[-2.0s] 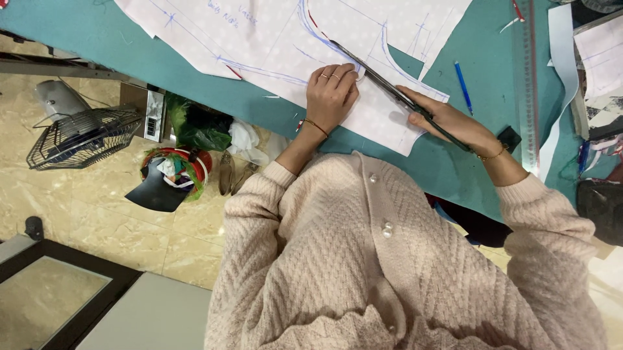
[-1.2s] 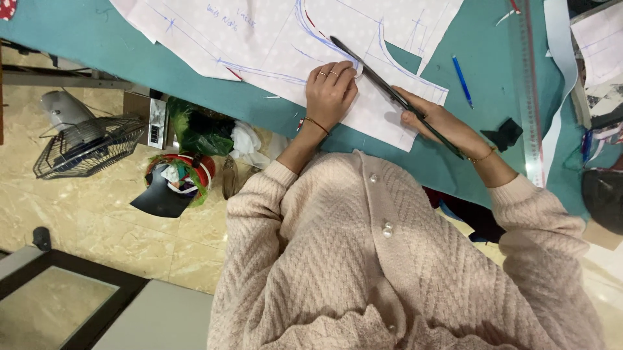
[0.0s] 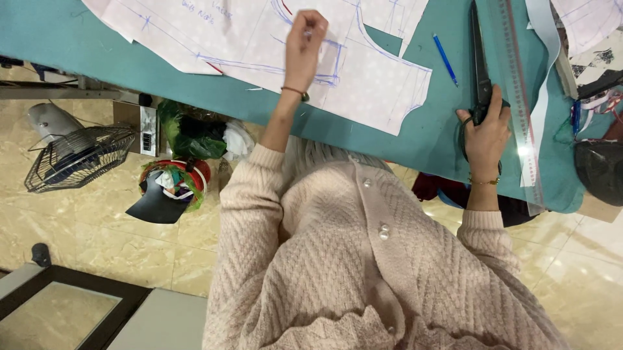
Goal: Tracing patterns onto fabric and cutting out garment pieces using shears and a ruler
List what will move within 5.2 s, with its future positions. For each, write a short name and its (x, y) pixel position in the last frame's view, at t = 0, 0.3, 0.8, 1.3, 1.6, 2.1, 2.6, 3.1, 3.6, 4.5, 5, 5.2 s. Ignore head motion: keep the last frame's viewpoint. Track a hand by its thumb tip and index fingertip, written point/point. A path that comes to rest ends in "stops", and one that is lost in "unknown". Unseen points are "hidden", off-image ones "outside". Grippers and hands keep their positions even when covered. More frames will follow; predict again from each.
black tailor's shears: (483, 89) (483, 89) (482, 90) (490, 91) (485, 76) (468, 126) stops
pale fabric panel with blue handwriting: (219, 21) (219, 21) (219, 21) (219, 21) (219, 21) (219, 21) (219, 21) (219, 21) outside (315, 20) (327, 20) (324, 21)
left hand: (324, 24)/(325, 25) (342, 81)/(345, 74) (343, 87)/(346, 85) (362, 121)/(360, 116) (348, 127)/(349, 123) (286, 118)/(288, 117) (259, 111)/(260, 111) (258, 89)/(262, 76) (229, 73)/(233, 58) (300, 86)/(305, 86) (296, 59)/(300, 40) (279, 48)/(289, 30)
right hand: (459, 108)/(498, 86) (460, 108)/(497, 87) (459, 107)/(497, 87) (470, 115)/(505, 89) (462, 97)/(484, 80) (310, 26)/(318, 23) (365, 60)/(362, 62) (396, 126)/(399, 125) (401, 104)/(411, 110) (414, 93)/(428, 98) (396, 94)/(406, 90) (386, 96)/(398, 87)

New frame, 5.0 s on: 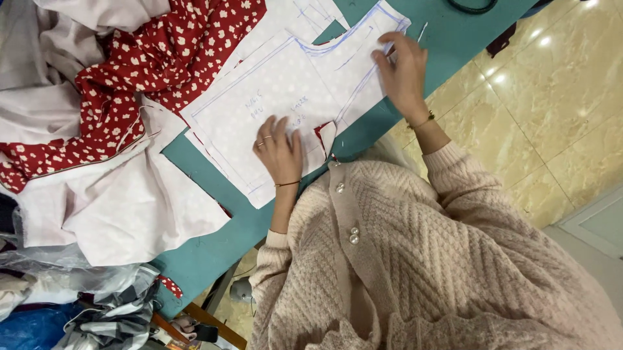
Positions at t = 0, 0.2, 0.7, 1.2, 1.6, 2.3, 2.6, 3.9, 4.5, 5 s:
pale fabric panel with blue handwriting: (284, 97) (283, 99) (283, 101) (280, 101) (280, 102) (280, 103) (280, 104) (281, 112) (281, 111) (285, 108)
left hand: (297, 129)/(285, 117) (282, 136)/(274, 122) (276, 143)/(269, 127) (267, 153)/(258, 136) (265, 155)/(254, 138) (265, 155)/(254, 140) (263, 155)/(252, 141) (240, 190)/(222, 185) (248, 148)/(233, 138) (223, 128)/(205, 132)
right hand: (376, 54)/(379, 43) (372, 63)/(371, 49) (369, 66)/(377, 38) (355, 74)/(358, 50) (338, 81)/(338, 64) (340, 80)/(339, 64) (349, 56)/(360, 33) (350, 73)/(354, 45) (342, 99)/(347, 76) (344, 99)/(350, 79)

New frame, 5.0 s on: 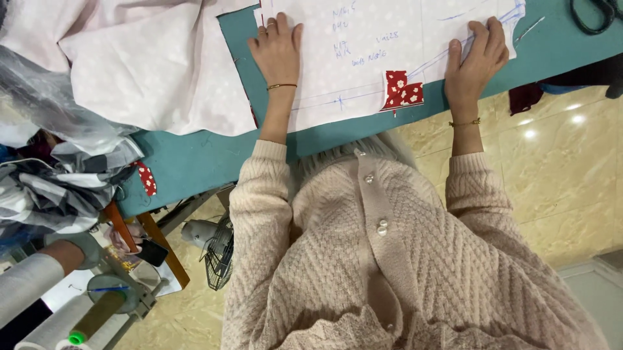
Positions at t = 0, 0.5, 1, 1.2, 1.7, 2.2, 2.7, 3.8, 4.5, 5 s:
left hand: (301, 21)/(279, 16) (274, 5)/(263, 7) (265, 3)/(264, 10) outside (393, 43)/(395, 5) (394, 43)/(396, 5) (395, 42)/(398, 5) (394, 41)/(397, 5) (396, 40)/(397, 5) (360, 33)/(341, 1)
right hand: (457, 39)/(467, 25) (461, 36)/(472, 25) (462, 36)/(473, 23) (463, 35)/(473, 23) (461, 37)/(475, 19) (494, 32)/(508, 14) outside outside (499, 26)/(497, 22) (501, 8)/outside

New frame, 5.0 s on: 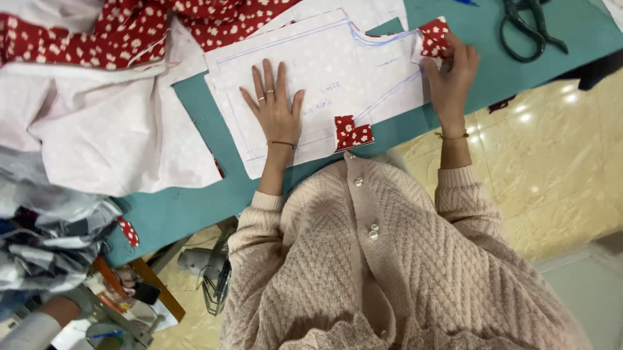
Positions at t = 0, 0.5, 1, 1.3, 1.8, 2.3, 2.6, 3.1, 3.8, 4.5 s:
pale fabric panel with blue handwriting: (319, 82) (313, 89) (324, 147) (329, 122) (329, 126) (142, 181) (136, 189) stops
pale fabric bodice panel with plain outline: (404, 99) (355, 101) (300, 103) (302, 85) (315, 75) (324, 101) (323, 91) (324, 90) (332, 13) (328, 79)
left hand: (302, 89)/(280, 63) (262, 132)/(220, 125) (255, 159)/(258, 154) (268, 149)/(258, 135) (262, 149)/(267, 140) (147, 182)/(117, 193) (250, 142)/(220, 137) (255, 152)/(249, 159) unknown
right hand: (427, 56)/(444, 33) (372, 116)/(375, 108) (378, 152)/(377, 137) (401, 102)/(407, 92) (399, 89)/(401, 73) (424, 65)/(419, 66) (446, 50)/(448, 39) (417, 104)/(427, 71) outside (434, 47)/(434, 40)

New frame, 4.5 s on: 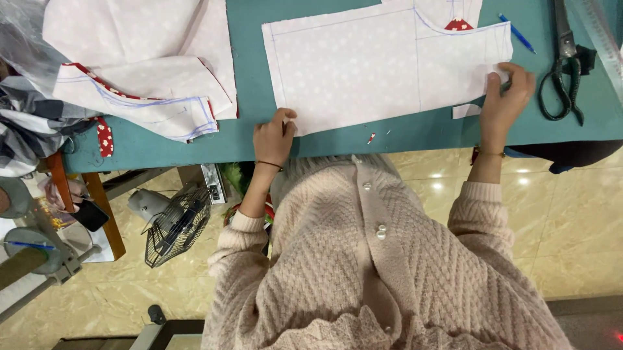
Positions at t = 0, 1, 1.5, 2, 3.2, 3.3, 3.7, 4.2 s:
blue quilted garment: hidden hidden hidden outside outside outside (327, 30) outside
right hand: (494, 73)/(497, 67) (390, 37)/(390, 26) (387, 42)/(386, 33) (381, 33)/(390, 2) outside outside (444, 39)/(435, 58) outside

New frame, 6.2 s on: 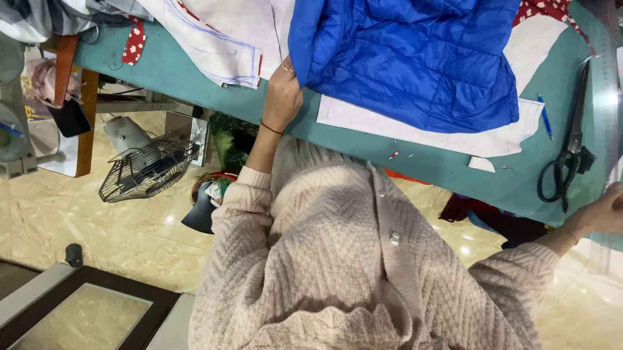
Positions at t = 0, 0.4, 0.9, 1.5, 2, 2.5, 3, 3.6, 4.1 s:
long clear ruler: (604, 122) (588, 86) (394, 113) (421, 121) (420, 124) (419, 123) (419, 125) (601, 108) (578, 90)
blue quilted garment: (409, 58) (392, 60) (390, 63) (386, 78) (383, 79) (382, 78) (391, 69) (495, 43) hidden
left hand: (293, 76)/(309, 61) (249, 46)/(268, 34) (226, 51)/(265, 33) (263, 58)/(268, 42) (259, 59)/(268, 43) (257, 59)/(266, 45) (247, 53)/(284, 45) (437, 37)/(421, 37) (535, 42)/(537, 35)
right hand: (619, 183)/(608, 192) (584, 166)/(579, 174) (443, 123)/(451, 130) (454, 130)/(469, 137) (446, 132)/(465, 138) (445, 132)/(463, 139) (464, 141)/(477, 148) (532, 186)/(528, 179) (483, 172)/(505, 165)

